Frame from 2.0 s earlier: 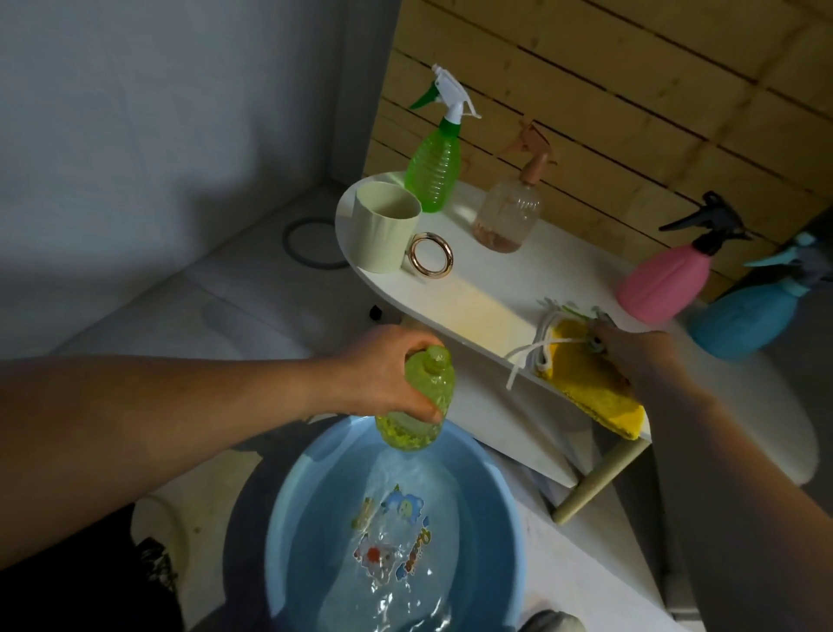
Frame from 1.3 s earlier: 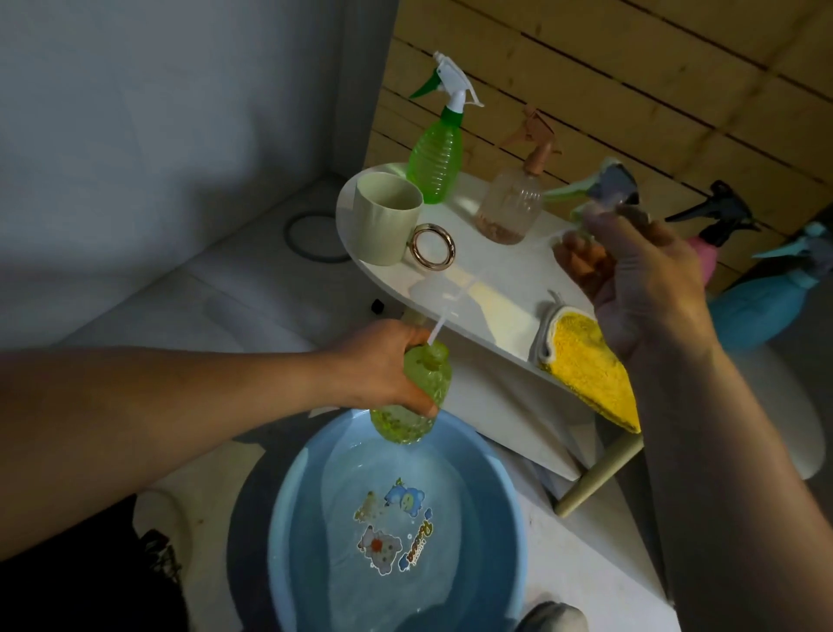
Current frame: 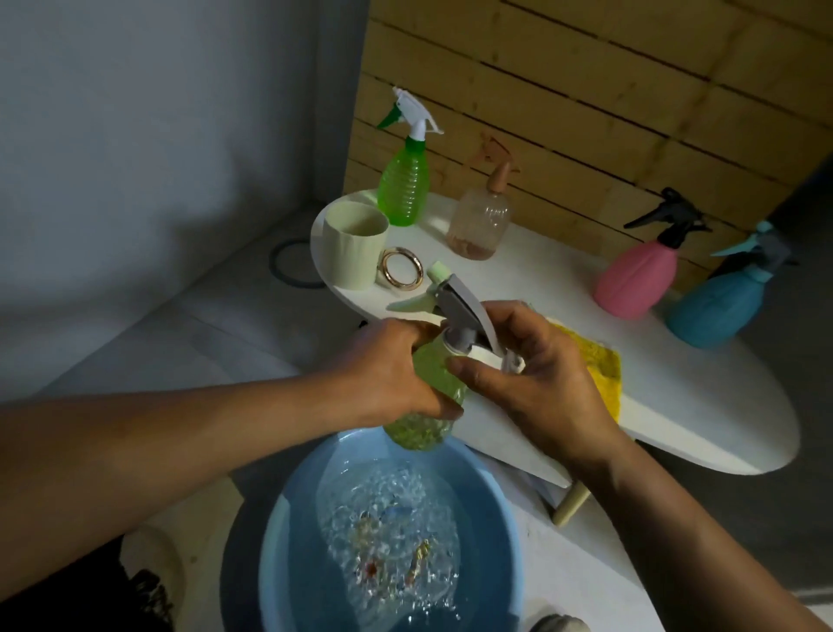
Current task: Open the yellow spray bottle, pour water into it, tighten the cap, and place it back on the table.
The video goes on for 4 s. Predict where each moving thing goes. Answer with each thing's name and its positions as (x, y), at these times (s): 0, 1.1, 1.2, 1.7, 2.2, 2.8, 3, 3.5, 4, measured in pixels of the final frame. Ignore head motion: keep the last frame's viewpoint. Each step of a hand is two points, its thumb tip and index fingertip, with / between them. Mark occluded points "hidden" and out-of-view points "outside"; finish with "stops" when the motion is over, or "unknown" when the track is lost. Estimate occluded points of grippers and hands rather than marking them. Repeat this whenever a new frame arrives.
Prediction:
yellow translucent spray bottle: (426, 401) (481, 294) (480, 298) (478, 296) (477, 295) (476, 296) (477, 296) (483, 294) (579, 222)
grey and pale green spray head: (463, 313) (512, 201) (512, 202) (513, 202) (512, 203) (512, 204) (511, 203) (519, 203) (614, 133)
left hand: (460, 418)/(450, 369) (504, 201)/(518, 181) (506, 203)/(517, 183) (511, 203)/(522, 181) (508, 204)/(521, 183) (507, 206)/(519, 186) (506, 205)/(518, 184) (508, 201)/(523, 185) (602, 133)/(618, 117)
right hand: (448, 363)/(454, 320) (487, 229)/(496, 233) (490, 227)/(504, 237) (497, 234)/(498, 244) (490, 227)/(501, 230) (495, 229)/(496, 234) (485, 232)/(506, 228) (451, 291)/(511, 244) (549, 222)/(594, 188)

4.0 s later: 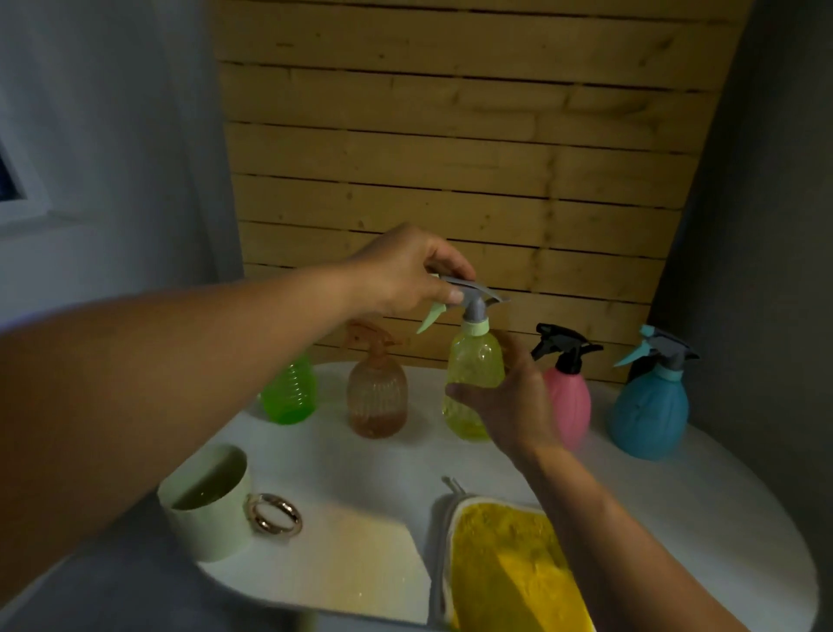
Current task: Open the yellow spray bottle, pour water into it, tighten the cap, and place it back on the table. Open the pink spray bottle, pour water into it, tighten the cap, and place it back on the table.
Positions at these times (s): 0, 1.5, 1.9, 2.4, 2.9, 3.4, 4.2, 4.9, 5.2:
grey and pale green spray head: (470, 296) (483, 321) stops
pink spray bottle: (566, 407) (566, 407) (566, 407) (568, 408) (512, 431) outside outside outside outside
black spray head: (565, 345) (565, 345) (565, 345) (581, 343) (544, 313) (356, 553) (387, 577) (443, 555) (453, 548)
left hand: (460, 296)/(471, 276) (463, 323)/(473, 304) (499, 315)/(502, 278) (537, 317)/(539, 284) (525, 371)/(518, 285) outside/(368, 528) outside/(317, 616) outside/(303, 608) (269, 593)/outside
right hand: (444, 386)/(480, 336) (456, 396)/(494, 363) (565, 380)/(612, 380) (565, 363)/(576, 359) (517, 353)/(533, 343) (339, 602)/(364, 576) outside/(361, 623) (381, 620)/(397, 564) (409, 609)/(406, 555)

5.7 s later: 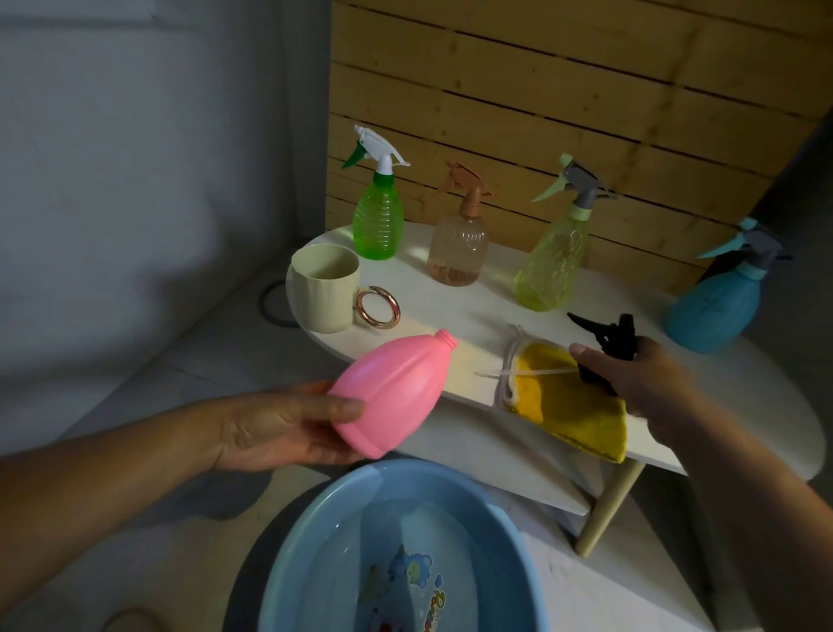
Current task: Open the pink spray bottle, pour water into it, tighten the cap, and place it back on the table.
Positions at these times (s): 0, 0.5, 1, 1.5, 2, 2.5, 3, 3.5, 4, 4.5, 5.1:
pink spray bottle: (392, 394) (385, 411) (380, 432) (364, 443) (329, 501) (345, 507) (337, 511) (332, 503) (344, 505) (349, 499) (367, 498)
black spray head: (612, 343) (579, 358) stops
cream mug with gold ring handle: (325, 287) (325, 287) (323, 287) (387, 341) (436, 503) (433, 535) (430, 558) (430, 528) (430, 472) (410, 451) (415, 447)
left hand: (363, 431)/(386, 403) (371, 475)/(395, 382) (359, 503)/(384, 392) (353, 517)/(368, 410) (320, 576)/(345, 456) (329, 571)/(362, 459) (322, 571)/(352, 464) (310, 566)/(350, 461) (319, 566)/(359, 462) (328, 557)/(362, 456) (348, 552)/(380, 449)
right hand: (571, 344)/(598, 344) (560, 337)/(612, 327) (358, 283)/(369, 307) (442, 320)/(456, 363) (483, 462)/(507, 496) (448, 522)/(459, 533) (439, 569)/(443, 561) (450, 510)/(472, 534) (464, 449)/(481, 471) (446, 431)/(473, 455) (448, 433)/(478, 448)

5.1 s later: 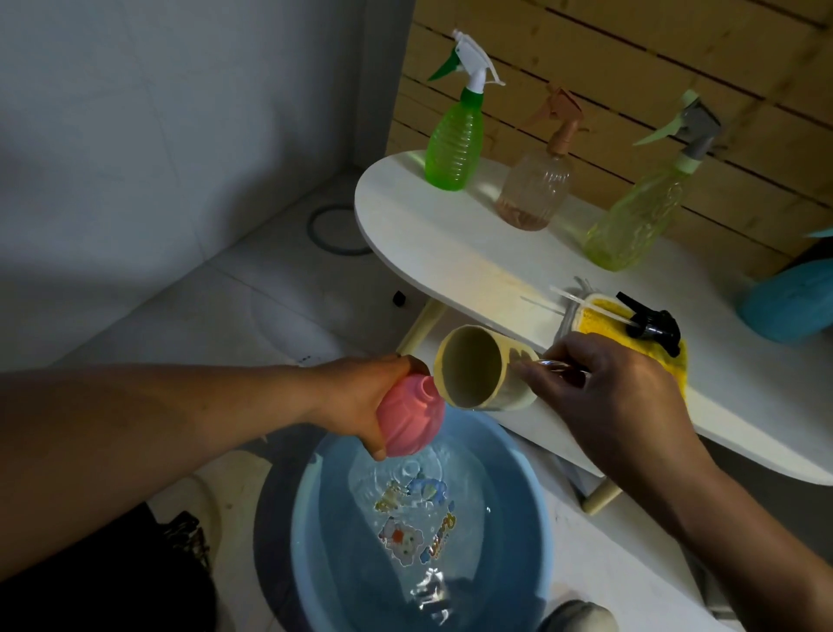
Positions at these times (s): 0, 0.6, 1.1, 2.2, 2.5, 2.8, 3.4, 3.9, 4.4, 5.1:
pink spray bottle: (410, 416) (415, 416) (414, 418) (419, 423) (421, 423) (422, 423) (424, 422) (420, 424) (393, 437) (395, 432)
cream mug with gold ring handle: (482, 369) (488, 366) (488, 366) (497, 360) (498, 357) (498, 351) (495, 348) (491, 367) (479, 437) (456, 492)
left hand: (390, 457)/(429, 374) (395, 458)/(433, 374) (394, 461)/(433, 376) (397, 466)/(441, 390) (396, 465)/(442, 393) (398, 469)/(446, 394) (406, 469)/(448, 390) (401, 466)/(444, 393) (368, 476)/(414, 401) (378, 477)/(418, 398)
right hand: (520, 360)/(545, 381) (524, 354)/(547, 377) (521, 358)/(544, 377) (529, 369)/(548, 372) (532, 369)/(550, 370) (536, 371)/(553, 370) (534, 373)/(551, 371) (533, 367)/(549, 378) (504, 417)/(517, 441) (462, 495)/(465, 491)

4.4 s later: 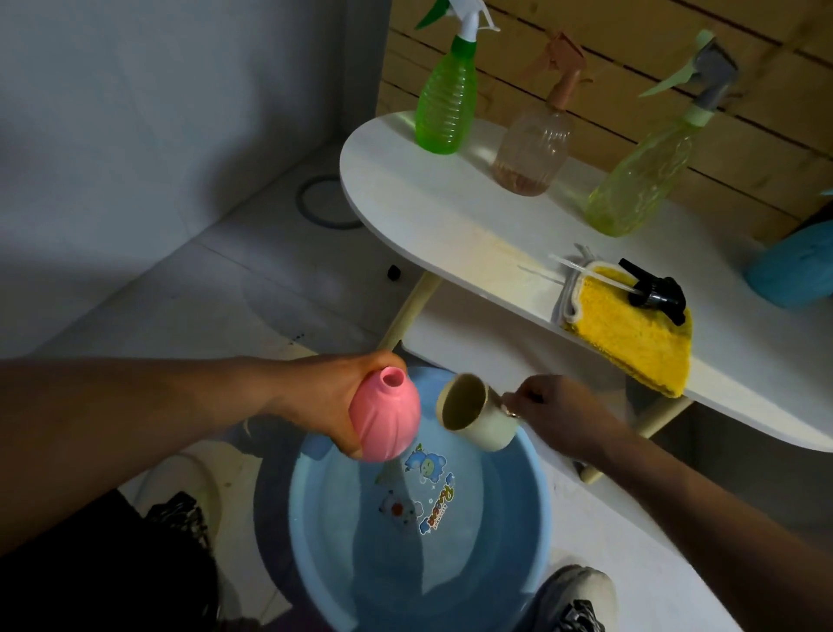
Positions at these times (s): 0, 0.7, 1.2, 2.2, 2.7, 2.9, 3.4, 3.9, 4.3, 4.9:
pink spray bottle: (385, 414) (388, 410) (380, 408) (401, 410) (405, 410) stops
cream mug with gold ring handle: (475, 412) (453, 465) (461, 434) (470, 359) (473, 356) (475, 356) (475, 355) (476, 353) (478, 352) (480, 344)
left hand: (361, 454)/(407, 377) (371, 455)/(411, 374) (360, 452)/(405, 373) (383, 454)/(427, 372) (386, 455)/(431, 371) (385, 455)/(429, 372) (390, 452)/(432, 370) stops
right hand: (500, 391)/(513, 415) (459, 469)/(462, 465) (482, 422)/(500, 442) (516, 348)/(542, 369) (514, 350)/(534, 361) (515, 351)/(531, 360) stops

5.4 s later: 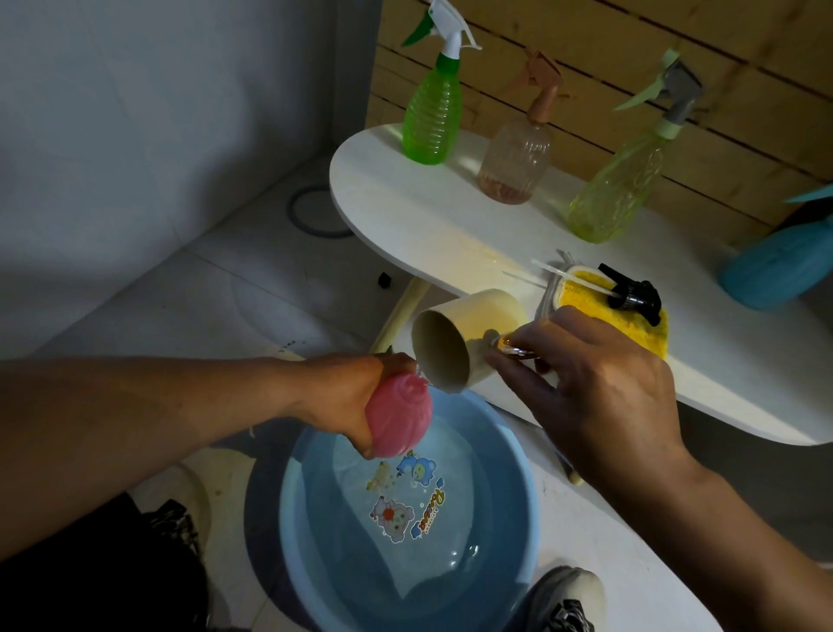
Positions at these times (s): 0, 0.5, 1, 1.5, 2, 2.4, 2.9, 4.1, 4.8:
pink spray bottle: (398, 414) (400, 413) (403, 413) (399, 419) (377, 425) (377, 422) (373, 421) (388, 410) (391, 410)
cream mug with gold ring handle: (467, 340) (467, 336) (464, 332) (456, 350) (447, 412) (453, 459) (438, 460) (447, 358) (453, 361)
left hand: (382, 456)/(421, 379) (384, 461)/(424, 382) (389, 457)/(422, 387) (377, 453)/(411, 396) (354, 464)/(397, 391) (360, 458)/(401, 383) (356, 461)/(400, 389) (374, 451)/(407, 375) (380, 449)/(409, 373)
right hand: (499, 349)/(514, 351) (502, 355)/(516, 354) (503, 359)/(515, 358) (497, 359)/(508, 364) (474, 402)/(484, 424) (464, 459)/(467, 459) (453, 458)/(458, 472) (486, 340)/(511, 363) (485, 346)/(507, 360)

